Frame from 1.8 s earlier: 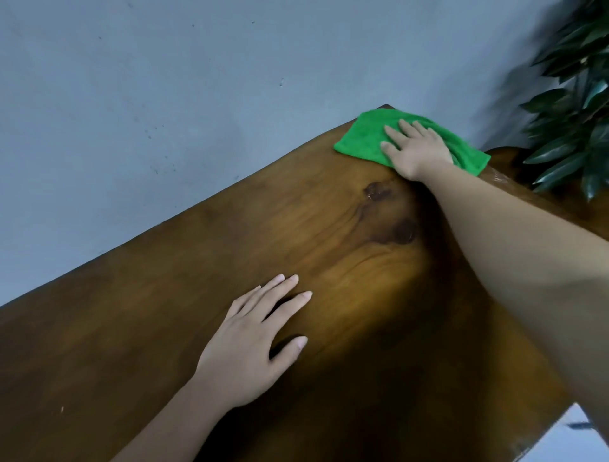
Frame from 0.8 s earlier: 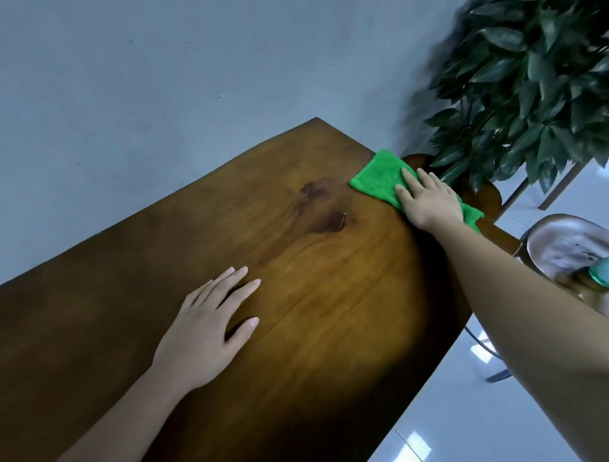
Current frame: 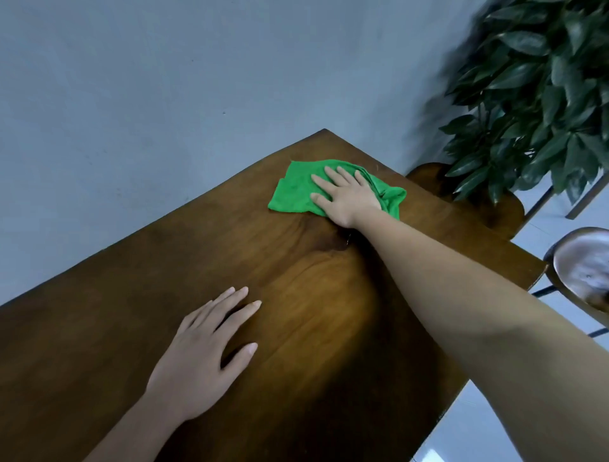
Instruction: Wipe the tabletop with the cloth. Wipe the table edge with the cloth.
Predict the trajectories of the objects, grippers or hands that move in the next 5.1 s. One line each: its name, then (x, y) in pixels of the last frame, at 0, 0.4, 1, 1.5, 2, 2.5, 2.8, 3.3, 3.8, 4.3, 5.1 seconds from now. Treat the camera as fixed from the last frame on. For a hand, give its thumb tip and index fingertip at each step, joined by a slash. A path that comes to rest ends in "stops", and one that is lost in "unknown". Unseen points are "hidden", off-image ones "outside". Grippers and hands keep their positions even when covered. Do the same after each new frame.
green cloth: (333, 190) (431, 212) (455, 280) (458, 275) (453, 235) (354, 176) (331, 165) (426, 214) (377, 195) (343, 165) (464, 244)
left hand: (252, 338)/(258, 299) (251, 340)/(257, 299) (261, 338)/(262, 298) (365, 274)/(356, 242) (381, 205)/(362, 187) (367, 190)/(349, 175) (368, 187)/(349, 173) (367, 190)/(349, 175) (367, 189)/(348, 175) (369, 187)/(350, 175) (411, 216)/(392, 196)
right hand: (313, 193)/(315, 174) (413, 203)/(423, 186) (445, 292)/(456, 261) (448, 276)/(445, 246) (436, 208)/(426, 184) (348, 148)/(347, 135) (328, 133)/(329, 139) (417, 188)/(405, 173) (365, 159)/(358, 153) (345, 142)/(342, 138) (453, 210)/(437, 195)

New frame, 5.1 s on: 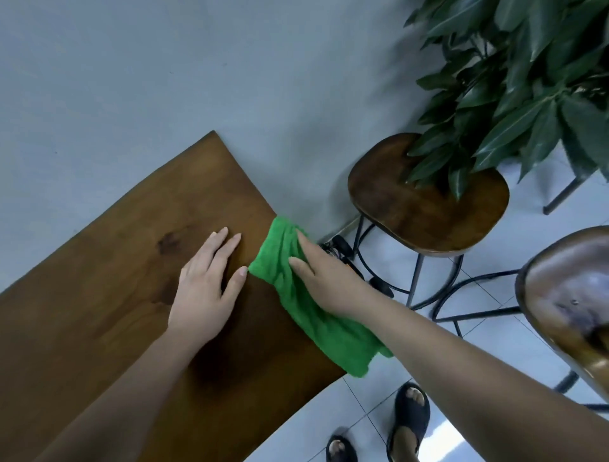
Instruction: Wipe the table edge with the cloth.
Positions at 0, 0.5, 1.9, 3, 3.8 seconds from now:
green cloth: (309, 297) (304, 284) (246, 425) outside outside
left hand: (243, 264)/(236, 233) (254, 332)/(256, 288) outside/(135, 448) outside outside
right hand: (292, 257)/(297, 228) (293, 260)/(293, 241) (255, 422)/(313, 411) outside outside

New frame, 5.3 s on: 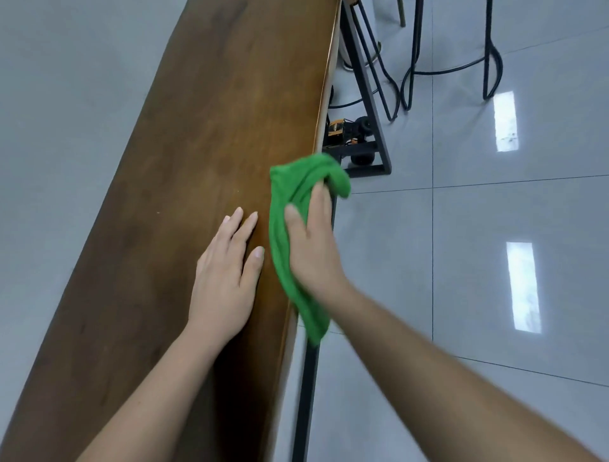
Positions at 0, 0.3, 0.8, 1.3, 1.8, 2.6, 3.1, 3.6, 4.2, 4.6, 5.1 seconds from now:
green cloth: (297, 231) (309, 144) (276, 392) (303, 183) (272, 398) (267, 397) outside (255, 456) outside outside outside
left hand: (255, 245)/(253, 212) (248, 281)/(242, 245) (235, 342)/(229, 298) (227, 385)/(221, 335) (225, 387)/(220, 337) outside outside outside outside outside outside
right hand: (291, 203)/(320, 172) (305, 129)/(331, 109) (259, 372)/(294, 323) (295, 172)/(325, 145) (257, 392)/(295, 338) (250, 414)/(292, 360) outside outside/(288, 408) outside outside outside

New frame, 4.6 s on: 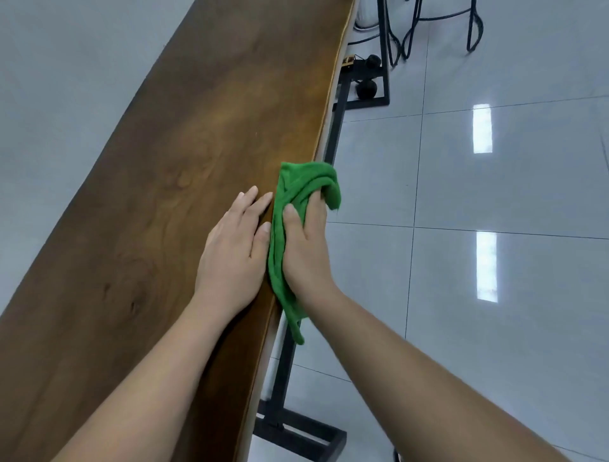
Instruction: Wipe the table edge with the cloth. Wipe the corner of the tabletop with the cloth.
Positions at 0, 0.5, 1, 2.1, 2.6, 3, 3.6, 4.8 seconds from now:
green cloth: (295, 231) (306, 182) (251, 393) outside (242, 410) outside outside outside
left hand: (262, 220)/(265, 192) (248, 274)/(250, 240) (218, 347)/(219, 306) outside outside outside outside outside
right hand: (291, 202)/(312, 173) (300, 165)/(320, 142) (244, 360)/(273, 309) outside/(243, 456) (230, 405)/(273, 348) outside outside outside

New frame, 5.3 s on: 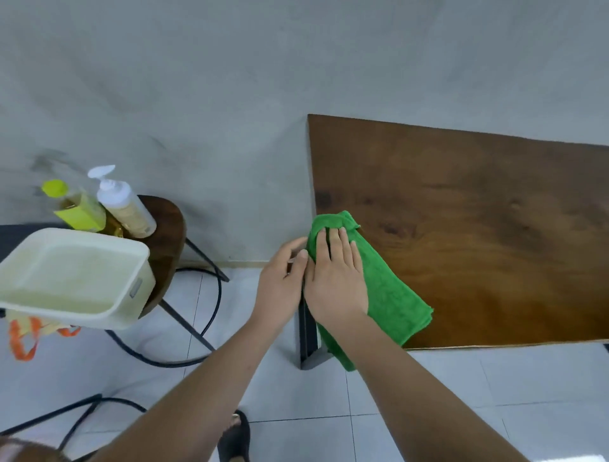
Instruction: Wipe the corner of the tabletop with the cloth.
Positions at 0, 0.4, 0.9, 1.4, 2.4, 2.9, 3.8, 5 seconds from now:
green cloth: (364, 291) (334, 245) (332, 201) (325, 158) (335, 299) (326, 198) (324, 231) (352, 260)
left hand: (302, 253)/(311, 240) (321, 203)/(315, 192) (327, 171)/(306, 152) (324, 136)/(306, 124) (336, 289)/(316, 257) (328, 170)/(309, 155) (328, 205)/(315, 185) (388, 243)/(365, 208)
right hand: (313, 257)/(326, 229) (320, 194)/(319, 185) (358, 164)/(363, 150) (356, 163)/(360, 149) (354, 168)/(365, 154) (352, 173)/(363, 157) (359, 173)/(368, 159) (422, 226)/(421, 210)

